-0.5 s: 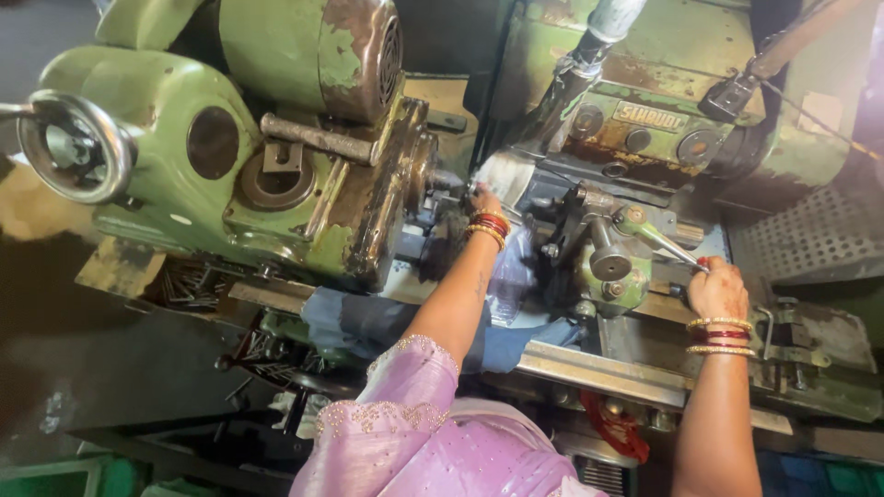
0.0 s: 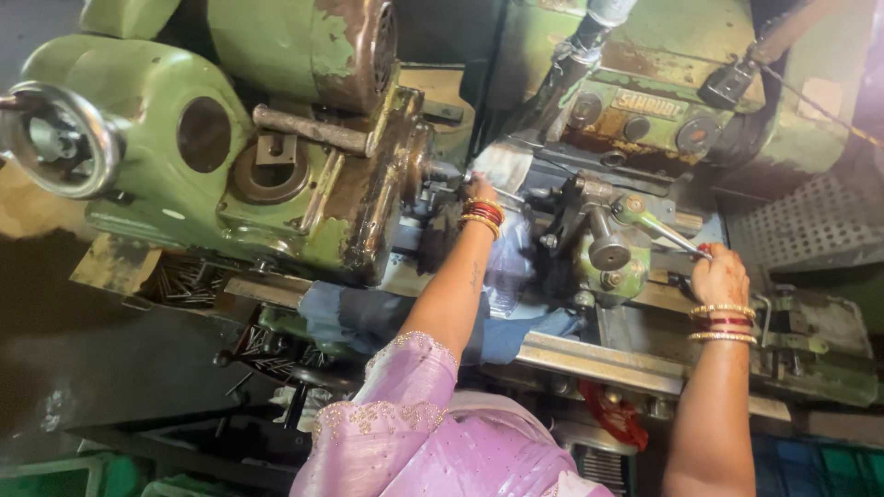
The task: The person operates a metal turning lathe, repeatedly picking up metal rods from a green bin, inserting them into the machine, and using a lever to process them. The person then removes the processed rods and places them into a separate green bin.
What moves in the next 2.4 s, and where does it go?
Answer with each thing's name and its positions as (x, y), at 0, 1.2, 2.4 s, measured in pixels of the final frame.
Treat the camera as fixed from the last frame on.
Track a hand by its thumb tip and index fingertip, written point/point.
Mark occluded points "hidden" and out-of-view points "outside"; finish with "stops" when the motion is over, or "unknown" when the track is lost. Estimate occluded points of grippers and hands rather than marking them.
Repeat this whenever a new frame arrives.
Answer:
left hand: (471, 156)/(480, 177) (470, 151)/(486, 155) (523, 222)/(497, 176)
right hand: (702, 248)/(701, 238) (704, 255)/(699, 243) (692, 389)/(698, 385)

